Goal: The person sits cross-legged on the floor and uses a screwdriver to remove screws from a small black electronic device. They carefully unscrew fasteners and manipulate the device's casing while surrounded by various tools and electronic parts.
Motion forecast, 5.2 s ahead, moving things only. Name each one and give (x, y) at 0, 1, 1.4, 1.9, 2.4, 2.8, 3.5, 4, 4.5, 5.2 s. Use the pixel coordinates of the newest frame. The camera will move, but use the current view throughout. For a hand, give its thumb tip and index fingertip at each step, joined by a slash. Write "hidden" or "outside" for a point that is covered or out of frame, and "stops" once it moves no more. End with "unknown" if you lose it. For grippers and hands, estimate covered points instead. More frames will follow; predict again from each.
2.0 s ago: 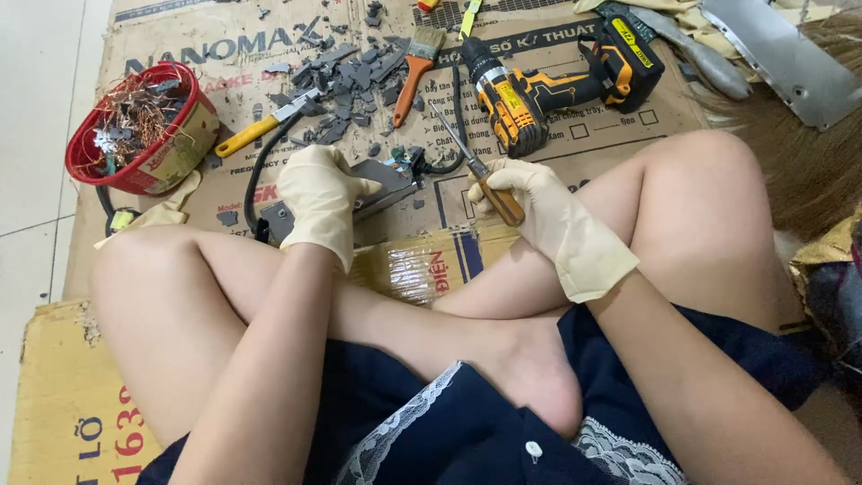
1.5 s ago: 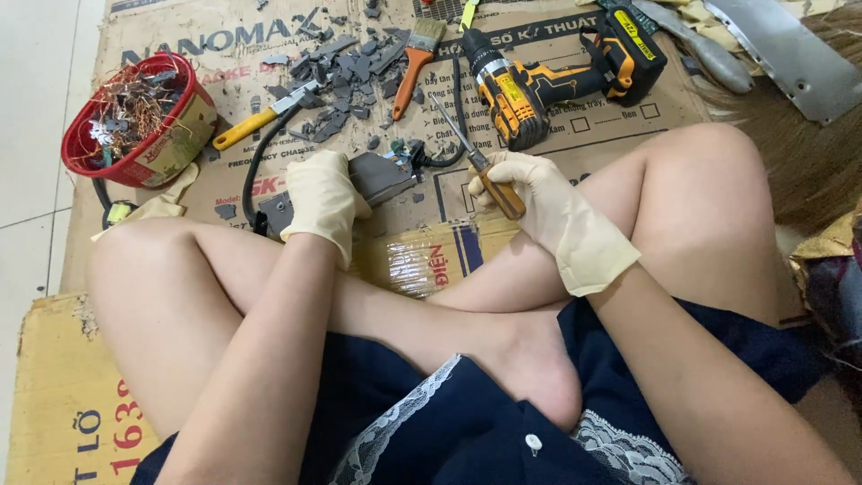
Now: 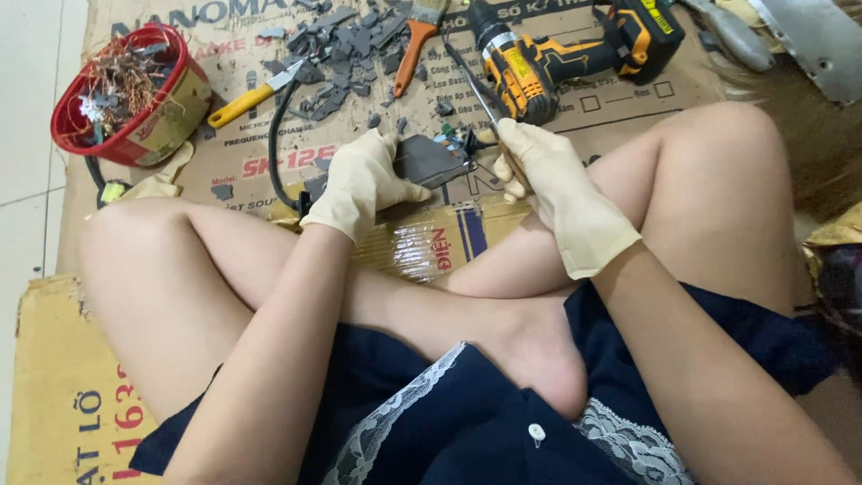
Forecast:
screwdriver with amber handle: (500, 129) (493, 190) (491, 198) (493, 198) (492, 194) (489, 193) (493, 200) (481, 181) (484, 183) (469, 167)
dark grey electronic device with cables: (388, 176) (372, 182) (372, 183) (374, 179) stops
left hand: (424, 201)/(398, 156) (428, 192)/(406, 151) (428, 191)/(406, 154) (431, 189)/(409, 156) (430, 193)/(409, 158) (430, 194)/(409, 155) (436, 192)/(413, 156) (436, 191)/(414, 154) (448, 150)/(447, 135) (439, 150)/(440, 141)
right hand: (501, 120)/(499, 133) (482, 196)/(488, 181) (482, 206)/(496, 207) (472, 201)/(484, 206) (483, 194)/(485, 209) (481, 193)/(481, 203) (483, 191)/(480, 202) (468, 188)/(468, 190) (477, 189)/(482, 176) (461, 166)/(455, 169)

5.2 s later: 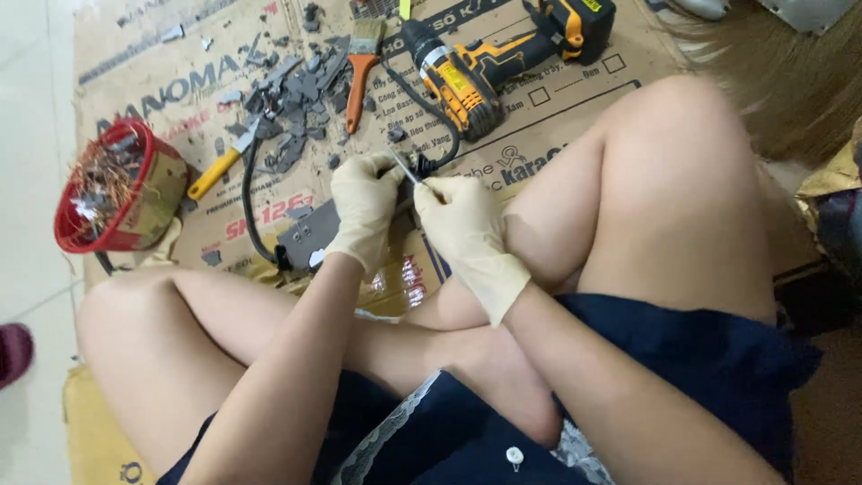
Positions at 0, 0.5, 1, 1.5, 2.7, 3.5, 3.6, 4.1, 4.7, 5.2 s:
screwdriver with amber handle: (424, 190) (421, 185) (427, 187) (454, 181) (456, 203) (429, 213) (426, 221) (455, 210) (435, 178) (383, 165)
dark grey electronic device with cables: (346, 218) (357, 212) (357, 212) (335, 222) (332, 228) (330, 233) (329, 233) (318, 234) (320, 229) (312, 240)
left hand: (403, 172)/(403, 163) (361, 146)/(368, 147) (331, 115)/(271, 67) (406, 234)/(368, 179) (391, 220)/(379, 193) (383, 211)/(375, 190) (378, 198)/(376, 185) (368, 208)/(369, 201) (374, 208)/(372, 196) (358, 192)/(364, 191)
right hand: (415, 191)/(412, 193) (414, 184)/(406, 211) (425, 187)/(419, 192) (449, 182)/(451, 189) (452, 211)/(447, 198) (421, 220)/(436, 223) (432, 239)/(437, 245) (448, 214)/(462, 224) (445, 181)/(452, 179) (396, 162)/(411, 159)

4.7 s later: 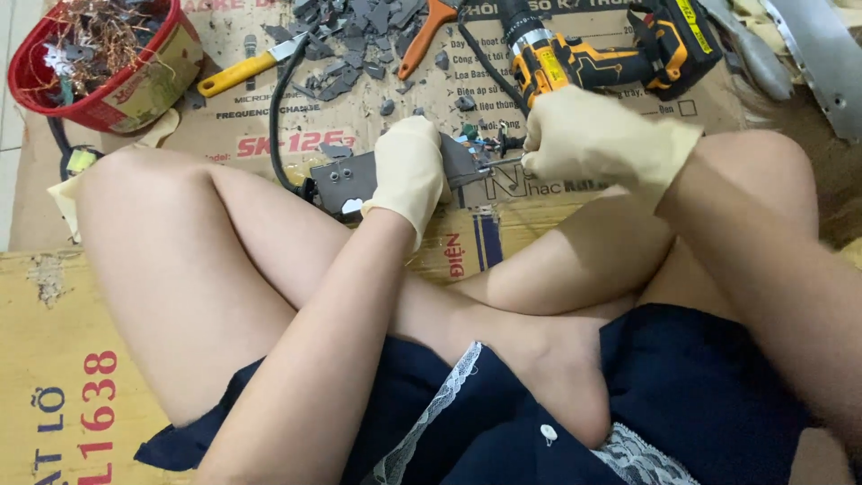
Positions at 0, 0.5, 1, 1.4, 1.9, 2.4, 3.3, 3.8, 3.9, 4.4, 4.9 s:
screwdriver with amber handle: (531, 156) (483, 127) (505, 197) (503, 205) (525, 206) (511, 198) (539, 199) (535, 203) (531, 204) (527, 202) (521, 205)
left hand: (428, 171)/(428, 158) (419, 149)/(424, 150) (428, 150)/(428, 154) (435, 168)/(428, 154) (444, 188)/(429, 151) (457, 207)/(433, 153) (453, 193)/(428, 158) stops
right hand: (544, 161)/(544, 162) (501, 128)/(515, 130) (503, 211)/(508, 218) (504, 207)/(508, 225) (516, 203)/(515, 219) (502, 206)/(501, 207) (536, 207)/(526, 189) (529, 211)/(516, 191) (530, 214)/(514, 194) (526, 225)/(523, 207) (515, 216)/(512, 215)

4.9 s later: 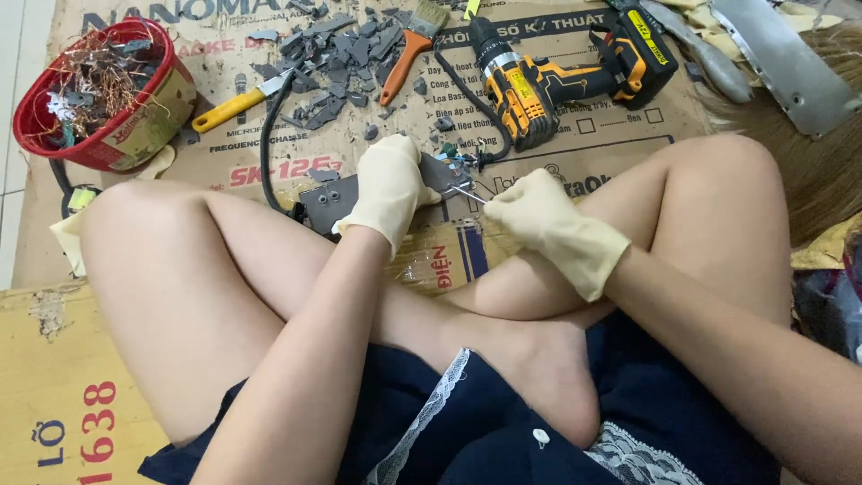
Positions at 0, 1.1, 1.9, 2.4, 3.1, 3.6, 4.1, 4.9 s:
screwdriver with amber handle: (496, 207) (473, 214) (485, 224) (472, 215) (472, 219) (471, 221) (470, 221) (493, 193)
left hand: (433, 200)/(415, 168) (434, 197)/(414, 168) (457, 172)/(458, 156) (462, 176)/(460, 167) (459, 164)/(456, 163) (445, 123)/(439, 128) (404, 117)/(410, 89) (426, 192)/(402, 174)
right hand: (490, 218)/(488, 219) (461, 223)/(463, 231) (472, 218)/(471, 225) (469, 209)/(474, 214) (463, 214)/(467, 219) (452, 219)/(466, 218) (464, 219)/(468, 238) (491, 198)/(481, 193)

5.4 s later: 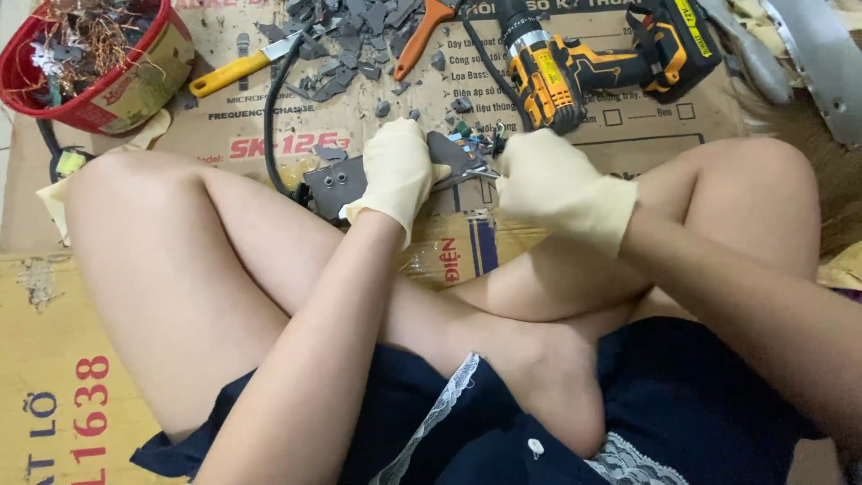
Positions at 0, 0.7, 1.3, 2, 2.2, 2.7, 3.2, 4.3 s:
screwdriver with amber handle: (509, 179) (496, 201) (485, 209) (491, 210) (490, 209) (488, 211) (486, 211) (521, 206)
dark grey electronic device with cables: (388, 174) (398, 170) (398, 171) (406, 183) (409, 183) (406, 182) (405, 184) (416, 195)
left hand: (451, 170)/(424, 147) (450, 178)/(428, 154) (451, 176)/(425, 152) (467, 171)/(474, 140) (469, 170)/(479, 146) (464, 167)/(469, 155) (465, 168)/(470, 156) (478, 120)/(487, 107)
right hand: (498, 184)/(506, 198) (489, 202)/(498, 214) (488, 202)/(480, 218) (489, 201)/(492, 209) (496, 197)/(495, 212) (490, 206)/(491, 218) (491, 204)/(485, 217) (525, 203)/(511, 231)

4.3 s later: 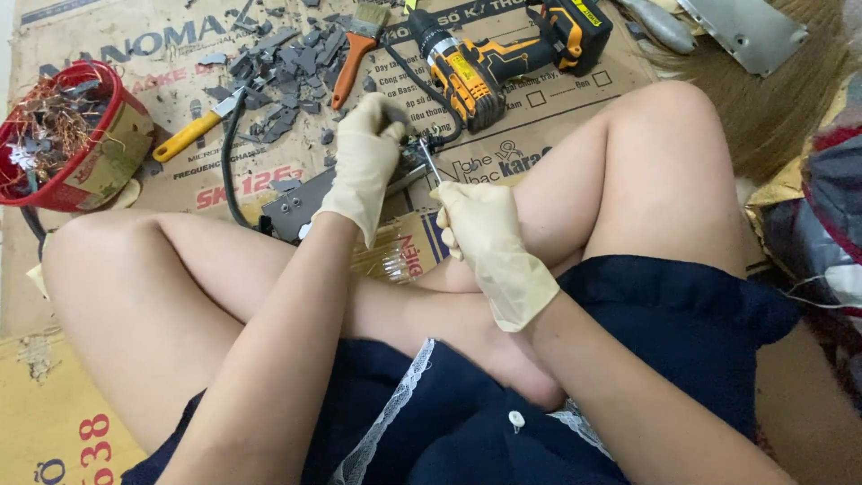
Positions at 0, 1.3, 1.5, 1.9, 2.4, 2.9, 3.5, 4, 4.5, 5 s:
screwdriver with amber handle: (442, 187) (429, 192) (426, 194) (423, 197) stops
small grey casing fragment: (395, 112) (375, 125) (382, 129) (364, 128) (367, 118) (362, 109) (362, 123) (365, 129) hidden hidden
left hand: (401, 127)/(405, 113) (389, 124)/(391, 127) (395, 132)/(396, 138) (377, 125)/(371, 130) (380, 117)/(372, 124) (368, 100)/(367, 127) (369, 120)/(363, 137) (377, 130)/(369, 139) (365, 120)/(362, 132) (366, 125)/(361, 129)
right hand: (447, 185)/(437, 211) (430, 192)/(424, 223) (428, 192)/(425, 226) (428, 197)/(422, 228) (423, 194)/(421, 227) (427, 198)/(417, 208) (427, 200)/(416, 215) stops

